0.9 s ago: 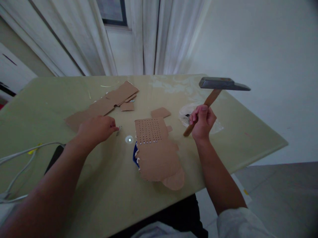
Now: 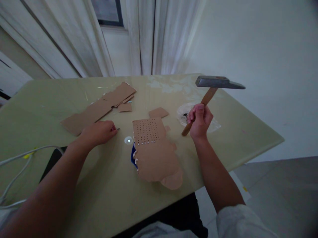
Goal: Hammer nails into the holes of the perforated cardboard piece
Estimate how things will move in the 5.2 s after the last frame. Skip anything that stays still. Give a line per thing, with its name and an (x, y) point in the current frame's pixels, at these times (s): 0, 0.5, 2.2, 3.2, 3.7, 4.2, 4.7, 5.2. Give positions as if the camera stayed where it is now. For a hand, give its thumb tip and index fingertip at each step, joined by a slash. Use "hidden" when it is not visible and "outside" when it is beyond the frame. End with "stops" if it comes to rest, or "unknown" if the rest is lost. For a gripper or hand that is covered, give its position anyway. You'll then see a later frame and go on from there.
small metal nail: (118, 129) (117, 130) (116, 123) (158, 137) stops
left hand: (115, 131)/(113, 133) (114, 133)/(111, 135) (116, 126)/(114, 126) (158, 136)/(157, 137) stops

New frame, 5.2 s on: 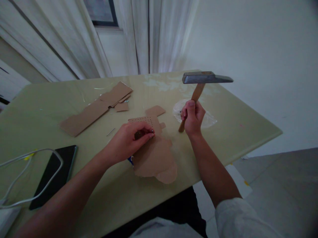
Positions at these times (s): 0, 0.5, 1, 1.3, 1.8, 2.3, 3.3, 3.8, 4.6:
hammer with wooden handle: (198, 92) (198, 92) (198, 92) (198, 92) (196, 93) (190, 100) (172, 122) (178, 121) (172, 119)
right hand: (191, 100)/(188, 110) (191, 100)/(188, 110) (191, 100)/(188, 110) (191, 100)/(188, 111) (189, 100)/(187, 111) (192, 103)/(187, 119) (172, 122)/(184, 126) (176, 122)/(184, 125) (172, 122)/(190, 121)

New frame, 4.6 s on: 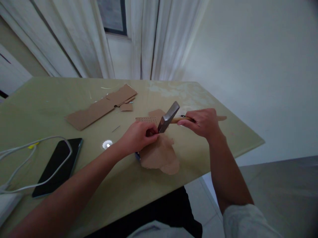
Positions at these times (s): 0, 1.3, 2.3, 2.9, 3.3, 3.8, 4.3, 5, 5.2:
hammer with wooden handle: (176, 120) (176, 123) (175, 125) (178, 123) (180, 124) (179, 125) (178, 125) (175, 127) (175, 127)
left hand: (156, 135)/(155, 137) (156, 136)/(156, 138) (157, 136)/(154, 139) (156, 136)/(155, 139) (163, 150)/(159, 133) stops
right hand: (177, 121)/(190, 124) (178, 125)/(193, 129) (176, 129)/(191, 131) (178, 127)/(192, 131) (181, 127)/(194, 133) (179, 129)/(191, 133) (177, 128)/(189, 134) stops

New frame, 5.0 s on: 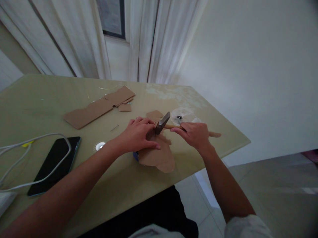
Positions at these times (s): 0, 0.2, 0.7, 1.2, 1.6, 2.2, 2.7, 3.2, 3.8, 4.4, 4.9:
hammer with wooden handle: (171, 127) (172, 127) (195, 97) (194, 104) (192, 104) (193, 102) stops
small metal nail: (115, 128) (115, 128) (115, 127) (116, 127) (116, 128) (122, 116) (137, 123) (138, 125) (146, 125) (156, 133) (157, 136)
left hand: (160, 147)/(156, 133) (160, 147)/(156, 133) (126, 118)/(121, 121) (113, 128)/(110, 129) (115, 130)/(111, 132) (123, 118)/(121, 115) (135, 122)/(134, 125) (137, 125)/(133, 129) (149, 125)/(142, 127) (155, 134)/(152, 137) (155, 137)/(151, 142)
right hand: (171, 131)/(183, 134) (172, 129)/(184, 134) (199, 97)/(186, 112) (197, 105)/(183, 117) stops

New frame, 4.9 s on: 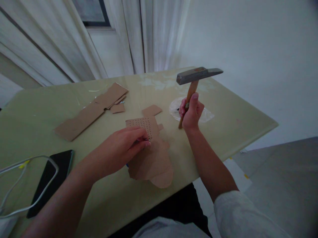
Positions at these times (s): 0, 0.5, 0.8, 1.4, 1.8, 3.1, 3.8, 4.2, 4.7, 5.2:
small metal nail: (150, 141) (150, 134) (154, 136) (152, 137) (153, 137) stops
left hand: (148, 142)/(145, 147) (150, 132)/(147, 137) (154, 133)/(153, 138) (153, 134)/(153, 138) (153, 134)/(153, 139) (153, 134)/(153, 139) (154, 134)/(153, 139) (153, 134)/(153, 140) (154, 136)/(152, 141) (154, 136)/(152, 141)

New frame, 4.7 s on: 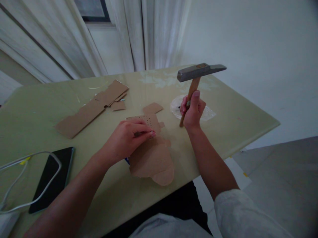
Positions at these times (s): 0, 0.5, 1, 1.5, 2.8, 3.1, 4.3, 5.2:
hammer with wooden handle: (194, 85) (193, 86) (179, 107) (178, 116) (181, 119) (182, 119) (181, 125) (176, 131)
left hand: (154, 134)/(153, 139) (155, 134)/(153, 139) (156, 132)/(152, 139) (157, 132)/(154, 137) (156, 134)/(155, 139) (156, 134)/(156, 139) (159, 143)/(156, 135) (159, 150)/(158, 130)
right hand: (199, 90)/(184, 106) (196, 89)/(183, 106) (179, 114)/(195, 124) (178, 124)/(197, 131) (180, 128)/(196, 133) (180, 129)/(197, 133) (182, 133)/(197, 136) (175, 138)/(192, 139)

